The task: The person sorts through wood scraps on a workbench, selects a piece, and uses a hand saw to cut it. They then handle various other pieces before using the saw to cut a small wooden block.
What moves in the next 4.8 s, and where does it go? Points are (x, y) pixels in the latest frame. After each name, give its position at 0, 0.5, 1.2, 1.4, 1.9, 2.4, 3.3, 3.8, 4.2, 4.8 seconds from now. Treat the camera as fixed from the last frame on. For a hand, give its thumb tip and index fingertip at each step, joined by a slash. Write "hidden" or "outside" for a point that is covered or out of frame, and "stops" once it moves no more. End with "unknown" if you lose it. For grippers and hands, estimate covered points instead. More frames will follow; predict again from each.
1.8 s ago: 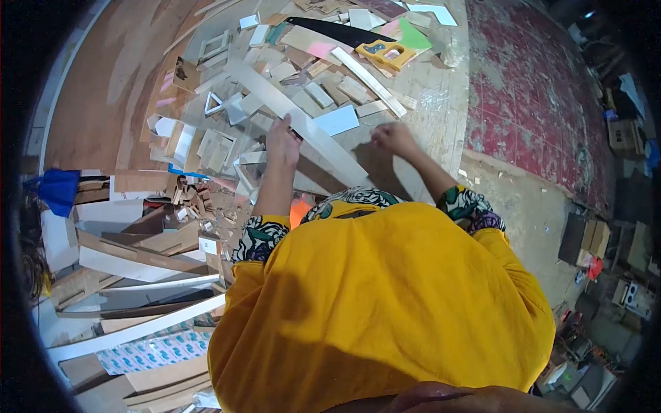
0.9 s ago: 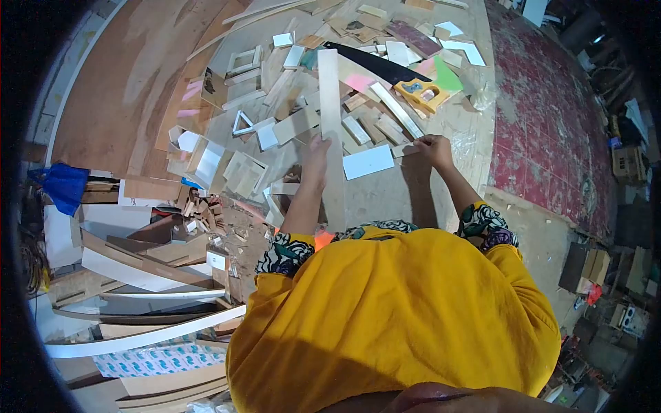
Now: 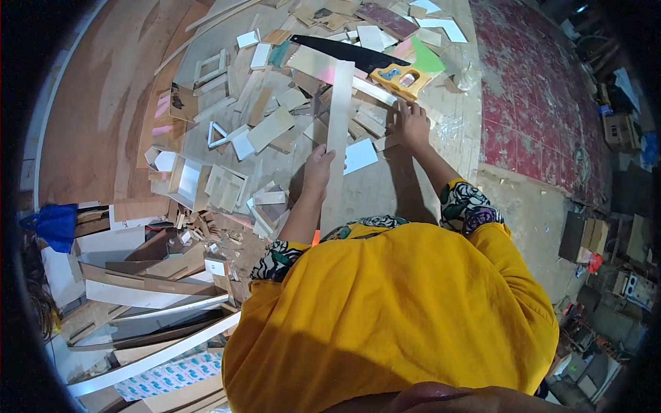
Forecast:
long plank with one white face: (338, 139) (317, 134) (306, 101) (306, 98) (327, 97) (338, 107) (347, 143) (353, 153) (342, 160) (309, 147)
short pale wooden stick: (378, 93) (378, 88) (382, 108) stops
brown L-shaped plywood piece: hidden hidden hidden hidden hidden (354, 34) (391, 118) (402, 134) (395, 174) (399, 175)
left hand: (334, 151)/(339, 148) (317, 148)/(321, 145) (306, 121)/(309, 118) (307, 124)/(310, 120) (324, 126)/(327, 122) (335, 134)/(340, 133) (345, 157)/(346, 152) (353, 165)/(347, 157) (343, 174)/(339, 168) (308, 158)/(307, 152)
right hand: (394, 127)/(401, 104) (410, 102)/(408, 96) (358, 22)/(359, 25) (352, 16)/(353, 17) (348, 13)/(349, 11) (365, 38)/(356, 41) (410, 147)/(400, 141) (410, 161)/(407, 159) (413, 201)/(411, 197) (406, 161)/(408, 156)

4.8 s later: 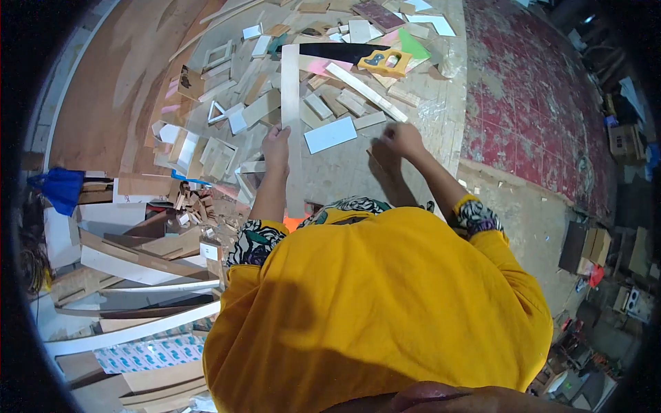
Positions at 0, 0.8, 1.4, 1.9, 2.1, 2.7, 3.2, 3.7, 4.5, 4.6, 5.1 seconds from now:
long plank with one white face: (291, 119) (317, 106) (304, 78) (330, 39) (303, 3) outside (338, 13) (348, 26) (365, 37) stops
long thin wooden strip: (223, 16) (223, 16) (223, 16) (223, 16) (223, 16) (223, 16) (223, 16) (245, 17) outside outside (284, 78)
left hand: (289, 128)/(290, 124) (307, 123)/(310, 124) (302, 70)/(315, 75) (316, 50)/(315, 51) (300, 55)/(299, 51) (241, 30)/(237, 27) (269, 9)/(268, 5) (281, 7)/(281, 2) unknown
right hand: (383, 138)/(387, 134) (382, 127)/(386, 124) (364, 113)/(369, 103) (336, 59)/(345, 39) (305, 8)/outside outside (360, 30)/(364, 16) (374, 50)/(380, 35) (373, 4)/outside outside (366, 143)/(359, 127)

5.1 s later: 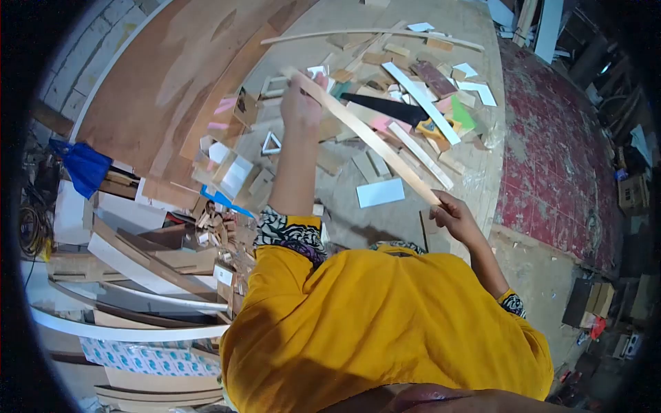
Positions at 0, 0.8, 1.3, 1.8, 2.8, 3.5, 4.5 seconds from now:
long thin wooden strip: (367, 134) (335, 158) (237, 86) (269, 136) (274, 130) stops
left hand: (293, 75)/(301, 70) (279, 106)/(286, 104) (237, 65)/(244, 71) (270, 125)/(270, 129) (274, 120)/(275, 127) (273, 121)/(264, 124) (271, 124)/(271, 123)
right hand: (432, 210)/(427, 195) (402, 208)/(398, 192) (440, 200)/(438, 194) (447, 203)/(446, 196) stops

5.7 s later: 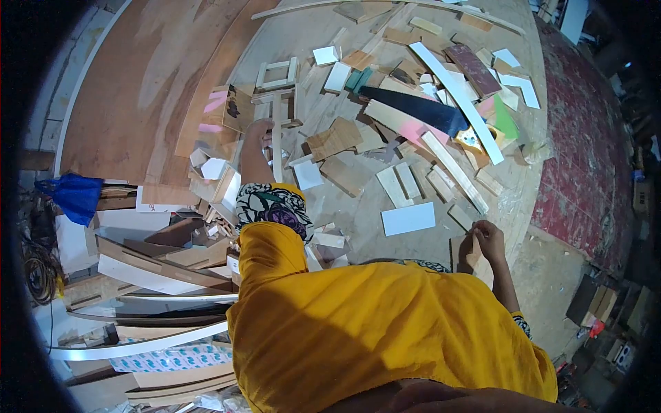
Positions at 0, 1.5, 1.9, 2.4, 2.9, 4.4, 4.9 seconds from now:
long thin wooden strip: (277, 139) (275, 140) (274, 143) (274, 144) (274, 144) (335, 164) (438, 300)
left hand: (274, 122)/(275, 119) (272, 124)/(270, 118) (271, 125)/(271, 120) (273, 126)/(273, 119) (273, 127)/(273, 119) (323, 167)/(328, 145) (427, 295)/(439, 280)
right hand: (475, 230)/(476, 226) (477, 230)/(476, 225) (476, 229)/(476, 225) (476, 229)/(476, 226) (476, 229)/(476, 225) (482, 221)/(483, 209) (495, 283)/(484, 266)

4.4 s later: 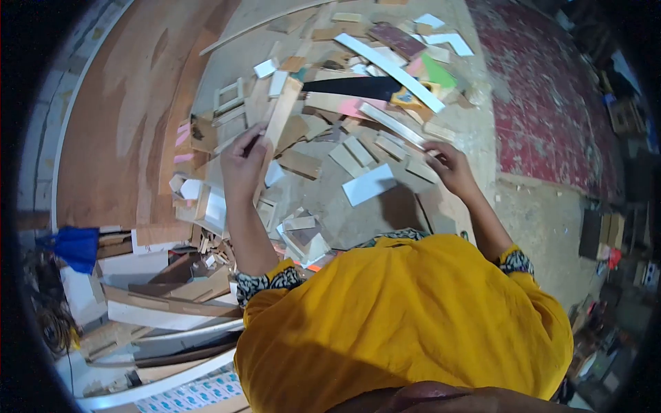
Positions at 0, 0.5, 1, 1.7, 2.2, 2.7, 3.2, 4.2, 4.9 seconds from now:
brown L-shaped plywood piece: (432, 204) (432, 204) (432, 204) (432, 204) (419, 185) (412, 156) stops
long thin wooden strip: (272, 139) (388, 225) (424, 242) (416, 253) (380, 256) (398, 240) (340, 260) (368, 271) (384, 249)
left hand: (262, 144)/(263, 127) (377, 225)/(383, 207) (421, 239)/(429, 224) (417, 241)/(427, 235) (377, 233)/(390, 228) (403, 240)/(396, 232) (437, 246)/(431, 235) (456, 223)/(450, 209) (442, 220)/(441, 208)
right hand: (429, 158)/(426, 147) (440, 192)/(423, 180) (472, 209)/(462, 201) (449, 202)/(444, 205) (433, 200)/(431, 192) (413, 207)/(405, 206) (448, 230)/(444, 231) (472, 207)/(467, 202) (462, 201)/(462, 196)

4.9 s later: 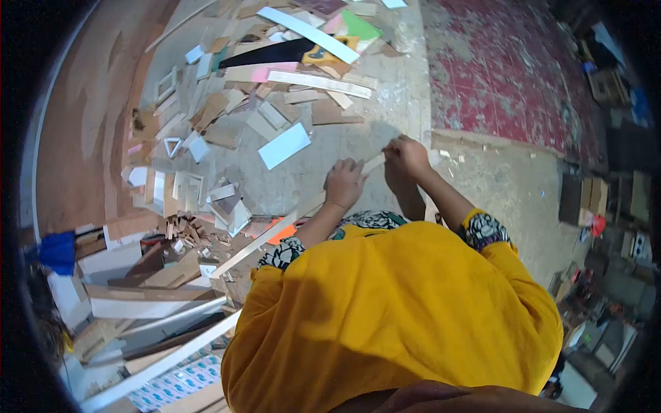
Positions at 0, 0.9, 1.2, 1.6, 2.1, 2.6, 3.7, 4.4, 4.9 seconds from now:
long plank with one white face: (311, 33) (311, 33) (311, 33) (297, 25) (296, 12) stops
hand saw with yellow handle: (287, 52) (287, 52) (287, 52) (287, 52) (287, 53) (282, 55) (436, 271) (445, 252) (426, 247)
long thin wooden strip: (302, 212) (290, 140) (287, 138) (273, 135) (268, 134) (270, 133) (316, 148) (323, 156) (318, 166)
left hand: (365, 177)/(362, 163) (383, 179)/(389, 169) (377, 181)/(382, 173) (377, 174)/(386, 162) (378, 170)/(384, 158) (378, 172)/(385, 160) (403, 184)/(412, 178) (428, 187)/(431, 177) (425, 184)/(427, 177)
right hand: (388, 154)/(388, 149) (405, 185)/(405, 177) (380, 123)/(380, 116) (342, 55)/(340, 38) (343, 57)/(340, 49) (339, 62)/(332, 58) (421, 315)/(421, 314) (432, 295)/(435, 296) (410, 291)/(417, 293)

